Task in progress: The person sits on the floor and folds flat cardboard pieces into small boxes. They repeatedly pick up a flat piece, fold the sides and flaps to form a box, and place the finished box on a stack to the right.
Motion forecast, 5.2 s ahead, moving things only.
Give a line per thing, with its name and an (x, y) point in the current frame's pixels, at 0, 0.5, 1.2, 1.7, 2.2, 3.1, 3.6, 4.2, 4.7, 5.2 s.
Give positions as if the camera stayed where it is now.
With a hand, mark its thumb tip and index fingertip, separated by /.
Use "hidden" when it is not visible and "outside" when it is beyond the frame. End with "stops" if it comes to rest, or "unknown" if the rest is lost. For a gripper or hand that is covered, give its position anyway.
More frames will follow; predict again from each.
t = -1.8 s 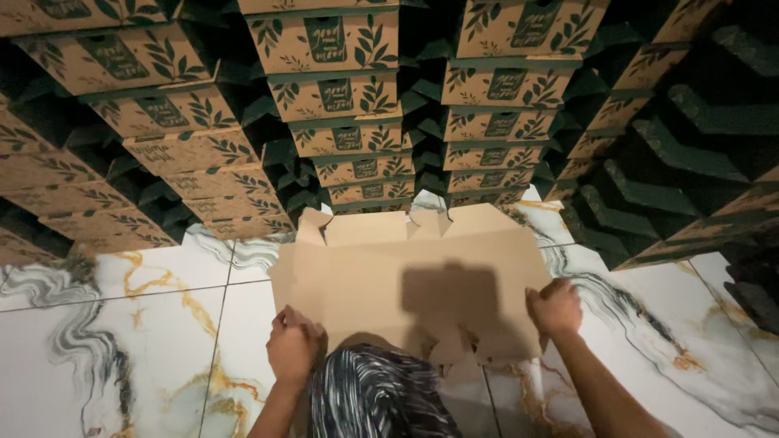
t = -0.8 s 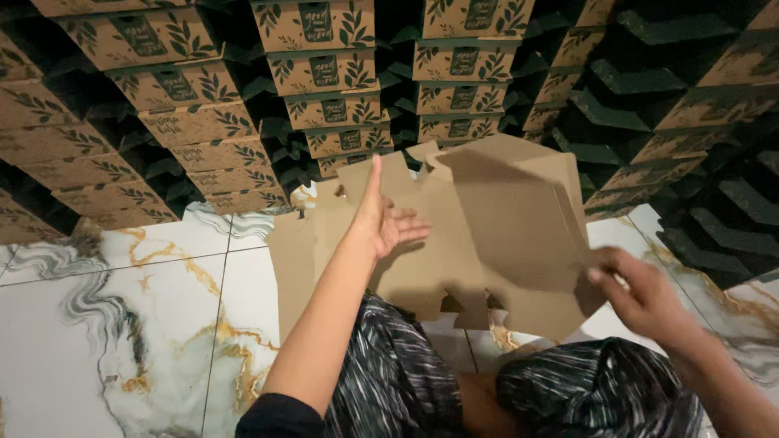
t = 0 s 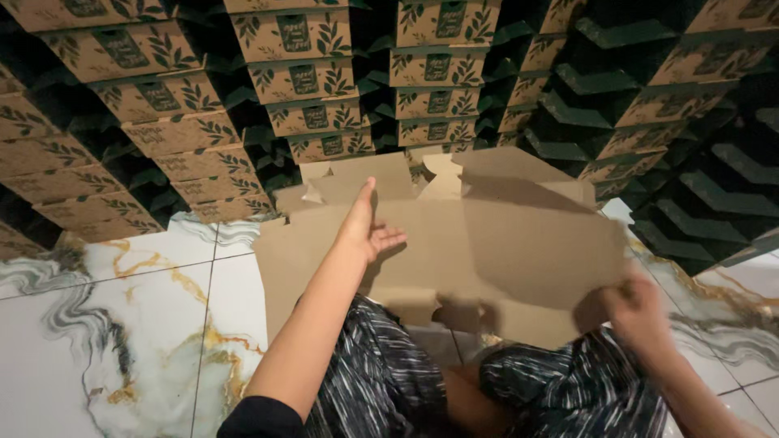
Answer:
green and brown printed cardboard box: (456, 255) (444, 254) (426, 226) (434, 180) (419, 220) (431, 233) (429, 243) (417, 235) (410, 218) (398, 212)
green and brown printed cardboard box: (396, 183) (488, 232) stops
left hand: (371, 178)/(370, 199) (368, 181)/(372, 210) (431, 231)/(431, 229) (457, 220)/(449, 198) (479, 235)/(477, 265) (465, 244)/(479, 245) (487, 258)/(493, 256) (465, 255)/(486, 252) (450, 256)/(466, 241) (457, 257)/(451, 242)
right hand: (607, 293)/(605, 278) (557, 289)/(548, 279) (549, 297)/(545, 249) (549, 283)/(536, 258) (597, 270)/(566, 235) (551, 278)/(527, 238) (524, 260)/(522, 246) (490, 274)/(496, 262) (471, 253)/(475, 228) (461, 253)/(472, 231)

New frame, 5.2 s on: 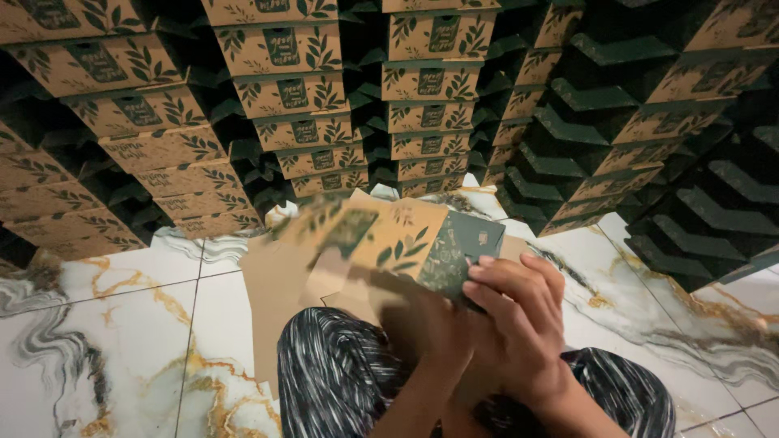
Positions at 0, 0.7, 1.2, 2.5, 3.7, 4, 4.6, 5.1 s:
green and brown printed cardboard box: (396, 249) (412, 274) (415, 274) (404, 258) (427, 266) (421, 268) (372, 291) (409, 314)
left hand: (457, 288)/(450, 272) (474, 304)/(478, 292) (470, 304)/(477, 301) (436, 265)/(439, 280) (480, 281)/(497, 284) (474, 292)/(482, 293) (425, 276)/(426, 266) (414, 274)/(418, 266)
right hand: (463, 305)/(474, 284) (491, 303)/(489, 292) (490, 295)/(490, 280) (434, 306)/(450, 260) (498, 303)/(497, 284) (478, 308)/(492, 265) (482, 255)/(473, 240) (462, 288)/(472, 275)

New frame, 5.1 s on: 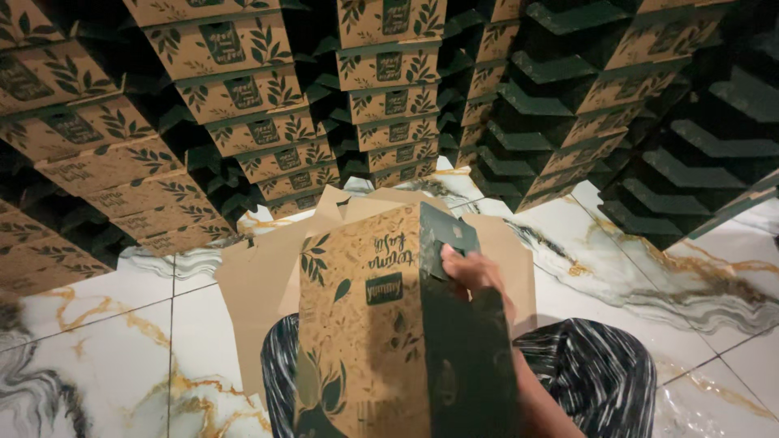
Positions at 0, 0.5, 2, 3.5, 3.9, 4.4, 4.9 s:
green and brown printed cardboard box: (396, 310) (413, 264) (544, 219) (568, 228) (570, 227) (590, 233) (590, 233)
green and brown printed cardboard box: (392, 223) (392, 223) (392, 223) (392, 223) (402, 240) (395, 245) (394, 188)
left hand: (397, 269)/(401, 259) (444, 256)/(441, 243) (519, 251)/(509, 243) (400, 271)/(379, 253) (308, 264)/(282, 261) (284, 265)/(280, 260) (264, 249)/(262, 242)
right hand: (443, 280)/(451, 267) (474, 248)/(468, 238) (581, 263)/(573, 257) (598, 255)/(599, 257) (610, 258)/(611, 258) (632, 254)/(659, 247) (461, 202)/(470, 164)

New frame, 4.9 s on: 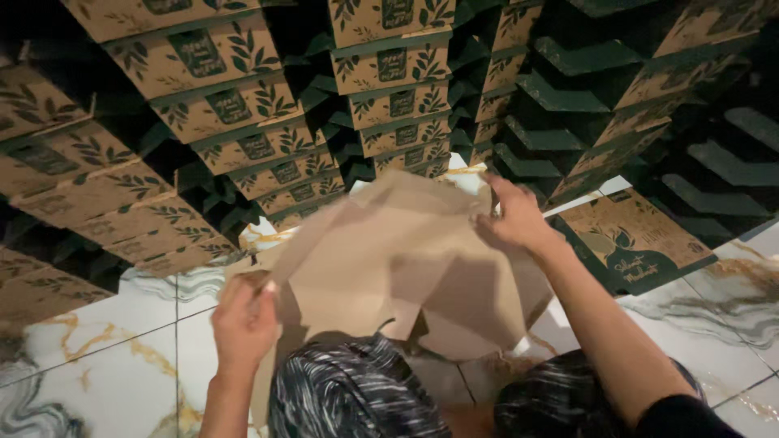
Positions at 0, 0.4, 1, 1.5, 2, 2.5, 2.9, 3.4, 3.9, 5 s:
green and brown printed cardboard box: (408, 262) (385, 277) (352, 323) (372, 342) (389, 345) (359, 326) (358, 312) (388, 346) (404, 318) (388, 259)
left hand: (268, 288)/(265, 281) (362, 305)/(366, 281) (426, 310)/(428, 307) (475, 312)/(465, 296) (469, 333)/(448, 309) (487, 306)/(475, 282) (449, 282)/(455, 270) (447, 301)/(432, 280) (462, 314)/(460, 297) (451, 318)/(443, 294)
right hand: (480, 217)/(488, 175) (482, 281)/(470, 273) (523, 316)/(507, 311) (510, 323)/(505, 308) (506, 317)/(497, 301) outside/(437, 426) (434, 400)/(419, 377) (526, 328)/(499, 302) (498, 342)/(492, 316) (446, 316)/(450, 261)

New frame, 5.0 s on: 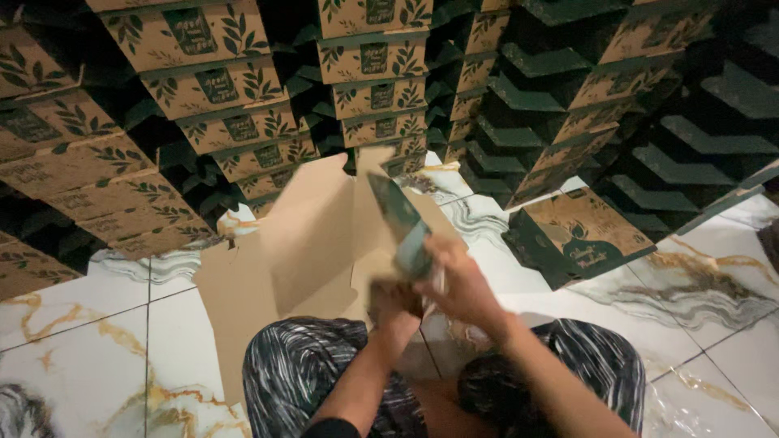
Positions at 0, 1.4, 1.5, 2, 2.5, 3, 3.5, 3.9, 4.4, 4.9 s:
green and brown printed cardboard box: (365, 237) (381, 263) (381, 259) (370, 250) (376, 256) (395, 241) (418, 239) (425, 254) stops
left hand: (423, 301)/(416, 279) (427, 252)/(437, 251) (432, 254)/(444, 250) (408, 242)/(407, 228) (413, 269)/(422, 257) (447, 232)/(448, 238) (407, 191)/(392, 191) (397, 272)/(374, 236) (408, 307)/(396, 243) (408, 298)/(387, 243)
right hand: (416, 287)/(422, 239) (435, 280)/(447, 236) (430, 258)/(456, 215) (448, 225)/(440, 214) (442, 242)/(445, 224) (445, 256)/(459, 222) (498, 252)/(491, 248) (458, 256)/(475, 237) (450, 306)/(451, 244) (448, 287)/(444, 244)

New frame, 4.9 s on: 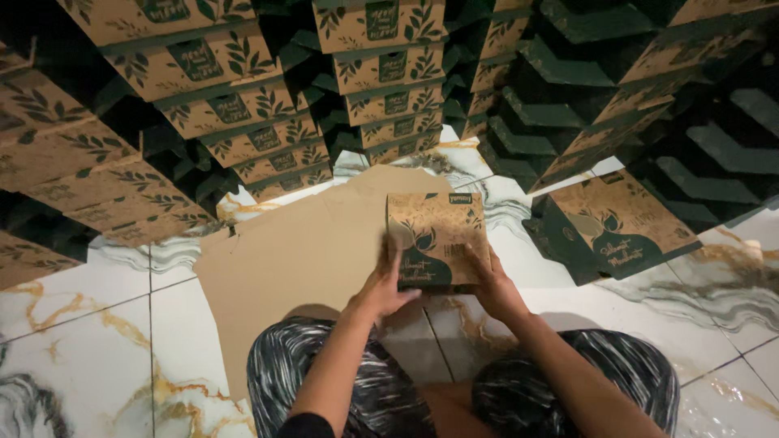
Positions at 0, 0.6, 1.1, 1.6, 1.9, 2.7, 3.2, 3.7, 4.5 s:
green and brown printed cardboard box: (436, 241) (598, 225) (623, 214) (637, 211) (624, 210) (628, 203) stops
flat die-cut cardboard sheet: (314, 262) (314, 262) (314, 262) (314, 262) (314, 262) (314, 262) (305, 245) (330, 241) (555, 267)
left hand: (420, 292)/(398, 234) (571, 255)/(517, 214) (627, 268)/(573, 238) (643, 277)/(587, 243) (635, 277)/(578, 246) (446, 301)/(437, 282) (402, 265)/(397, 261) (328, 238)/(342, 237) (213, 215)/(316, 222)
right hand: (464, 284)/(462, 240) (680, 266)/(710, 266) (699, 201)/(698, 207) (720, 195)/(711, 200) (707, 202)/(687, 208) (536, 208)/(538, 194) (456, 213)/(471, 208) (514, 226)/(520, 224) (726, 326)/(759, 291)

